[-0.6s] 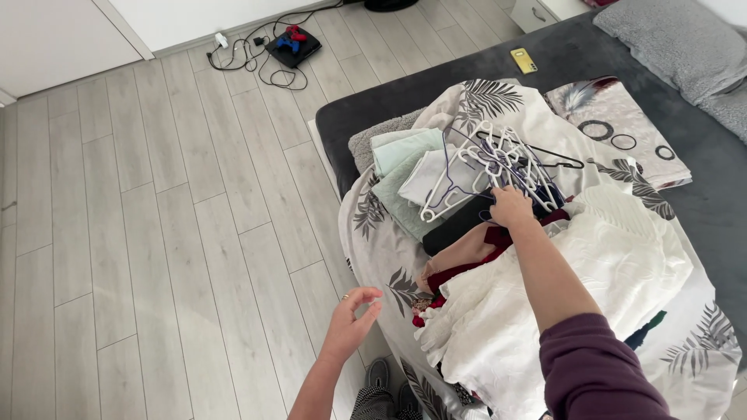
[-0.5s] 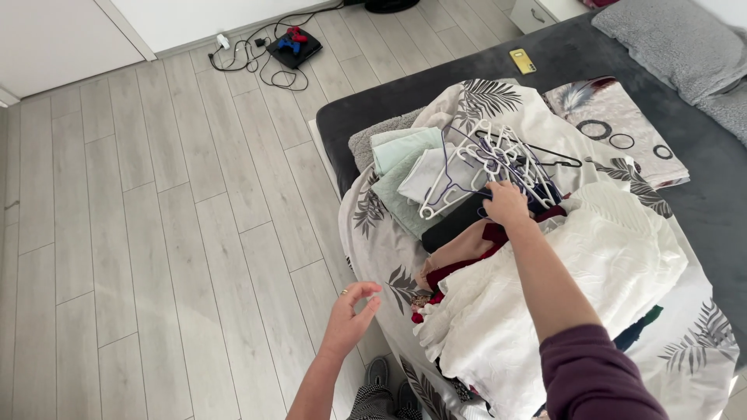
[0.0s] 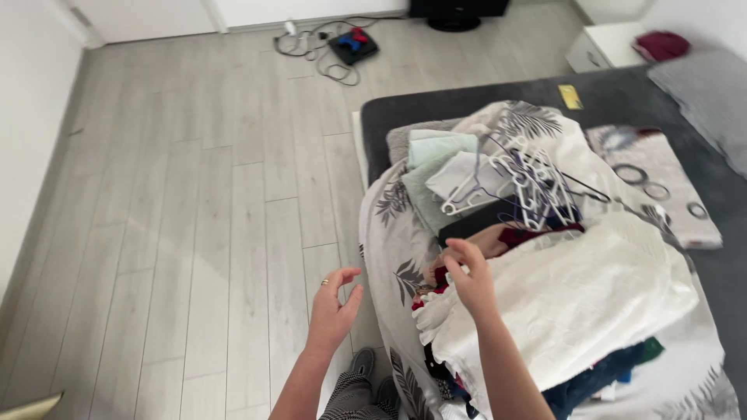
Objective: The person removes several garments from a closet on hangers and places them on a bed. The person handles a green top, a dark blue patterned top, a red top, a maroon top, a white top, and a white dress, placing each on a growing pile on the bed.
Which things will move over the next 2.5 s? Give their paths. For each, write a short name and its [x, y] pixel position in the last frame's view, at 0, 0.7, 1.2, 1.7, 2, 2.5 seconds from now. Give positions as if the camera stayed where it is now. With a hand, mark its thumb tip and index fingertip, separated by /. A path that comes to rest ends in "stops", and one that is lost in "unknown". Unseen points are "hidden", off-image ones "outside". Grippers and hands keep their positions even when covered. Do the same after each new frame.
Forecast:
left hand: [358, 288]/[360, 273] [225, 388]/[209, 364] outside outside outside outside
right hand: [448, 258]/[447, 242] [338, 320]/[330, 290] outside outside outside outside

